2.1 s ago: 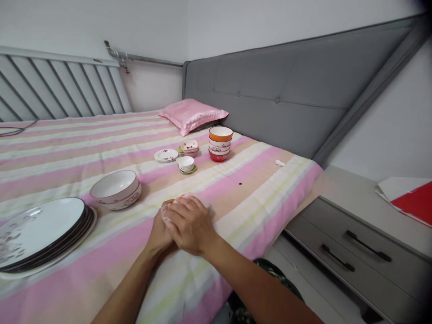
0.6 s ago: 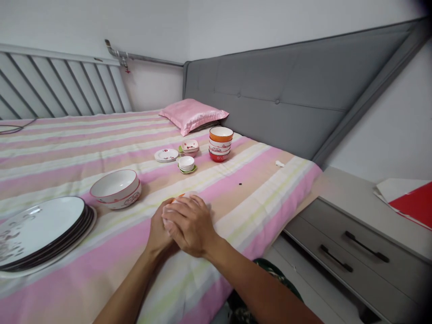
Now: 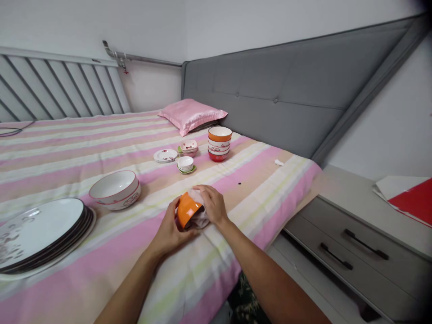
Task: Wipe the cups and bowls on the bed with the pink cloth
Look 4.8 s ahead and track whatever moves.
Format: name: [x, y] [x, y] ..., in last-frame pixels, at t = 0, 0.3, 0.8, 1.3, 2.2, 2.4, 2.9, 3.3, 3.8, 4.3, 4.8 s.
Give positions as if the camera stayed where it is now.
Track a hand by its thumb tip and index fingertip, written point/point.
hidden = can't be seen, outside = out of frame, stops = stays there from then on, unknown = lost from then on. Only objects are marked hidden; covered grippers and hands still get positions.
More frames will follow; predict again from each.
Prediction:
orange bowl with white interior: [190, 210] [190, 209] [179, 219] [179, 219] [187, 211] [178, 216] [178, 218] [191, 210] [183, 215] [179, 208] [183, 213]
pink cloth: [200, 212] [200, 213] [179, 212] [178, 211] [203, 214] [186, 208] [176, 214] [205, 213] [197, 213] [188, 206] [197, 211]
left hand: [198, 228]/[184, 197] [195, 224]/[185, 200] [188, 222]/[179, 203] [189, 218]/[182, 202] [192, 225]/[183, 202] [187, 221]/[179, 203] [187, 219]/[182, 206] [195, 230]/[184, 199] [185, 224]/[180, 204] [181, 218]/[180, 206] [189, 222]/[181, 204]
right hand: [203, 189]/[192, 189] [206, 188]/[194, 188] [183, 209]/[175, 204] [179, 210]/[173, 207] [205, 191]/[196, 191] [193, 200]/[182, 195] [180, 209]/[173, 202] [207, 191]/[197, 190] [199, 196]/[188, 194] [169, 222]/[163, 214] [197, 195]/[187, 194]

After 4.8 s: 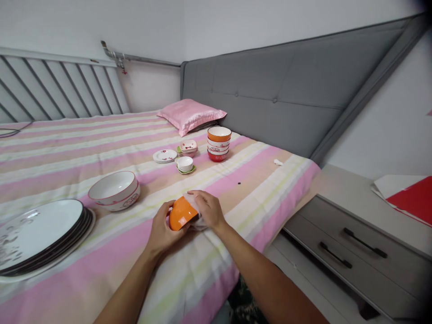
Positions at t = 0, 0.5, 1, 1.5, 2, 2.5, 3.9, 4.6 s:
orange bowl with white interior: [183, 213] [185, 212] [179, 214] [175, 212] [184, 212] [185, 213] [192, 214] [176, 224]
pink cloth: [196, 212] [202, 217] [194, 216] [174, 223] [203, 218] [202, 217] [208, 214] [176, 214]
left hand: [189, 222]/[181, 204] [187, 234]/[181, 198] [186, 224]/[174, 195] [186, 223]/[174, 192] [187, 231]/[175, 195] [185, 227]/[180, 202] [192, 229]/[183, 204] [184, 225]/[178, 205]
right hand: [197, 196]/[187, 194] [205, 193]/[197, 199] [196, 198]/[186, 195] [175, 217]/[166, 211] [202, 194]/[193, 199] [202, 193]/[192, 194] [206, 193]/[204, 196] [174, 220]/[173, 206]

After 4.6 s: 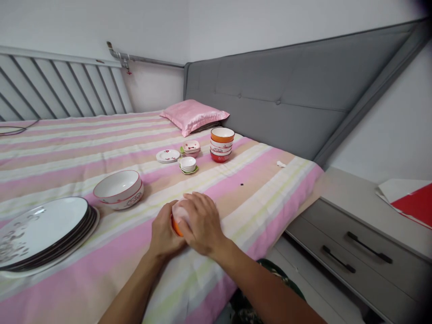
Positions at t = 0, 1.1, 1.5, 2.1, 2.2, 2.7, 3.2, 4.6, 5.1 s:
orange bowl with white interior: [180, 223] [199, 226] [190, 217] [172, 205] [171, 204] [174, 184] [172, 187] [165, 185] [170, 184]
pink cloth: [181, 213] [213, 217] [207, 212] [200, 213] [201, 213] [197, 213] [196, 209] [177, 202] [179, 197]
left hand: [188, 225]/[182, 204] [196, 237]/[195, 211] [192, 228]/[184, 204] [165, 204]/[164, 202] [164, 204]/[163, 201] [167, 184]/[169, 182] [161, 185]/[163, 183] [164, 187]/[160, 188] [162, 185]/[164, 190]
right hand: [179, 219]/[178, 206] [204, 199]/[202, 204] [202, 193]/[201, 187] [208, 204]/[202, 194] [211, 203]/[204, 197] [209, 201]/[203, 197] [202, 193]/[203, 195] [167, 193]/[164, 183] [165, 205]/[157, 196]

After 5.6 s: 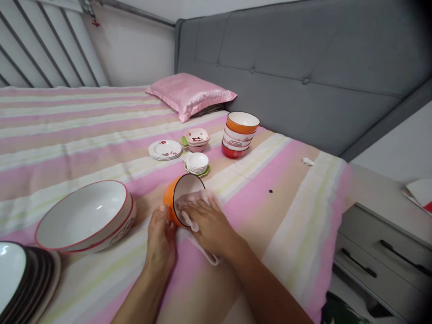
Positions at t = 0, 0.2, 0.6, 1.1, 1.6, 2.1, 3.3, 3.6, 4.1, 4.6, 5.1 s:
orange bowl with white interior: [184, 200] [187, 191] [189, 194] [186, 198] [187, 194] [185, 199] stops
pink cloth: [198, 216] [207, 233] [209, 235] [200, 222] [205, 238] [202, 233] stops
left hand: [164, 202]/[174, 202] [163, 204]/[172, 198] [177, 210]/[173, 194] [177, 205]/[176, 198] [173, 207]/[173, 197] [183, 206]/[175, 199] stops
right hand: [189, 227]/[181, 211] [188, 217]/[187, 216] [191, 210]/[183, 200] [187, 227]/[184, 207] [185, 216]/[186, 216] [183, 236]/[177, 217] [183, 235]/[180, 214] stops

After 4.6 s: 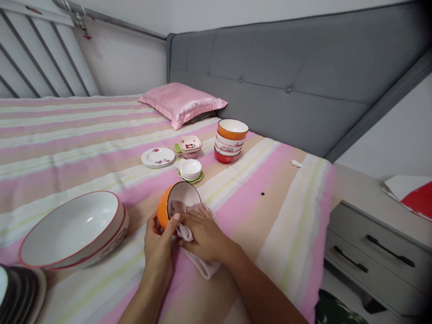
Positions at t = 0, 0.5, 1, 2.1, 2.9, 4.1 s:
right hand: [177, 244]/[174, 222] [178, 243]/[174, 221] [178, 244]/[173, 223] [178, 244]/[173, 223] [178, 244]/[173, 223] [183, 239]/[178, 234]

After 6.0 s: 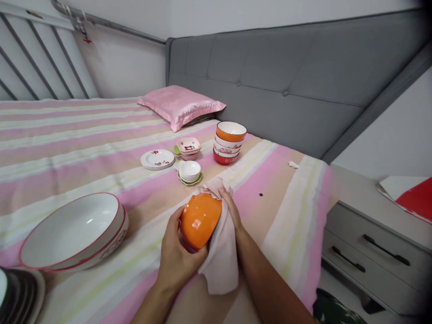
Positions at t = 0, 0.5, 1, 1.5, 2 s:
orange bowl with white interior: [200, 221] [189, 214] [185, 213] [185, 213] [186, 218]
left hand: [204, 240]/[187, 207] [196, 225]/[174, 207] [180, 220]/[170, 206] [183, 222]/[169, 204] [188, 223]/[170, 203]
right hand: [219, 186]/[205, 189] [212, 191]/[198, 195] [201, 200]/[195, 196] [194, 211]/[192, 205] unknown

